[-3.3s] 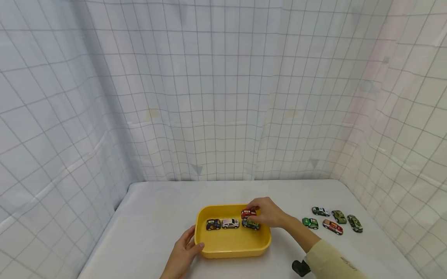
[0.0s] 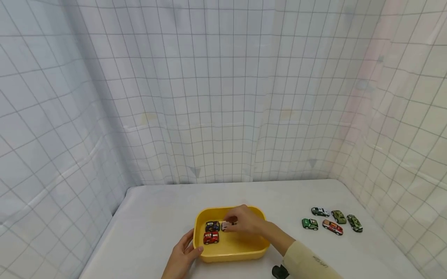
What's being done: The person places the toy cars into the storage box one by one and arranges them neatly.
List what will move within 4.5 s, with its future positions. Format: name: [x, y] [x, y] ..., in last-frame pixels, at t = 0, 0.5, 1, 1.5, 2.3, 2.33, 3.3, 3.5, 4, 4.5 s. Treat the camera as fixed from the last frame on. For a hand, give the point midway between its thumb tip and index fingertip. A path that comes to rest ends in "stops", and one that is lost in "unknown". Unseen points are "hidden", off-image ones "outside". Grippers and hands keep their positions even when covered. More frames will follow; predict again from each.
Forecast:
right hand: [218, 225] [231, 219] [243, 215] [254, 212] [283, 211] [284, 211] [314, 218] [318, 222] [321, 225] [318, 221]

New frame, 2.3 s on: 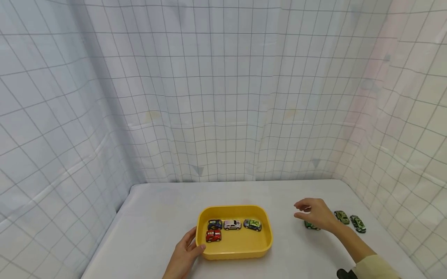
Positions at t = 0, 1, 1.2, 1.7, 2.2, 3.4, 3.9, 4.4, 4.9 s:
orange-red and white toy car: [335, 227] [335, 227] [335, 226] [336, 225] [334, 221] [307, 211] [292, 210] [275, 209] [256, 214]
right hand: [287, 210] [317, 218] [321, 223] [324, 225] [321, 222] [293, 212] [278, 210] [261, 212] [242, 216]

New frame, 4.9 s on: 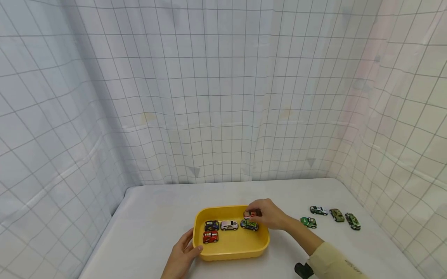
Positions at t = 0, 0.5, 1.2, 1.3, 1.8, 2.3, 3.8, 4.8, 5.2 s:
orange-red and white toy car: [253, 214] [238, 221] [231, 227] [230, 228] [230, 234] stops
right hand: [239, 216] [226, 223] [217, 229] [217, 231] [216, 235] [217, 236] [236, 220] [262, 213] [273, 213]

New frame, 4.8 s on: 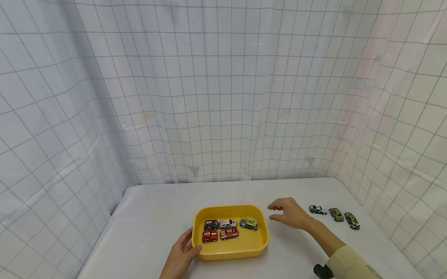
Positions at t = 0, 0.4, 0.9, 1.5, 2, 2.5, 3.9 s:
small bright green toy car: [307, 222] [307, 222] [307, 222] [307, 222] [308, 221] [308, 221] [286, 210]
right hand: [261, 213] [273, 213] [284, 213] [296, 216] [299, 222] [299, 221] [277, 211]

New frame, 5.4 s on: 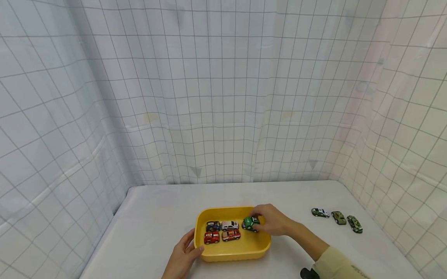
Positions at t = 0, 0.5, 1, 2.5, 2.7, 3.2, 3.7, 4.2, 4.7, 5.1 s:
small bright green toy car: [251, 222] [248, 230] [249, 234] stops
right hand: [243, 223] [239, 231] [239, 234] [247, 219] [251, 216] [267, 208] [286, 204] [300, 204] [310, 208] [312, 211]

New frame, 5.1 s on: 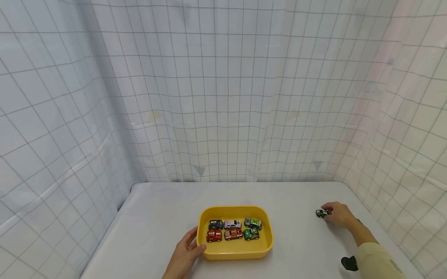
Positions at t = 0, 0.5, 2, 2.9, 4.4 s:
white and dark green toy car: [324, 213] [323, 212] [300, 206] [284, 209] [249, 218]
right hand: [316, 213] [314, 213] [290, 209] [273, 211] [237, 220]

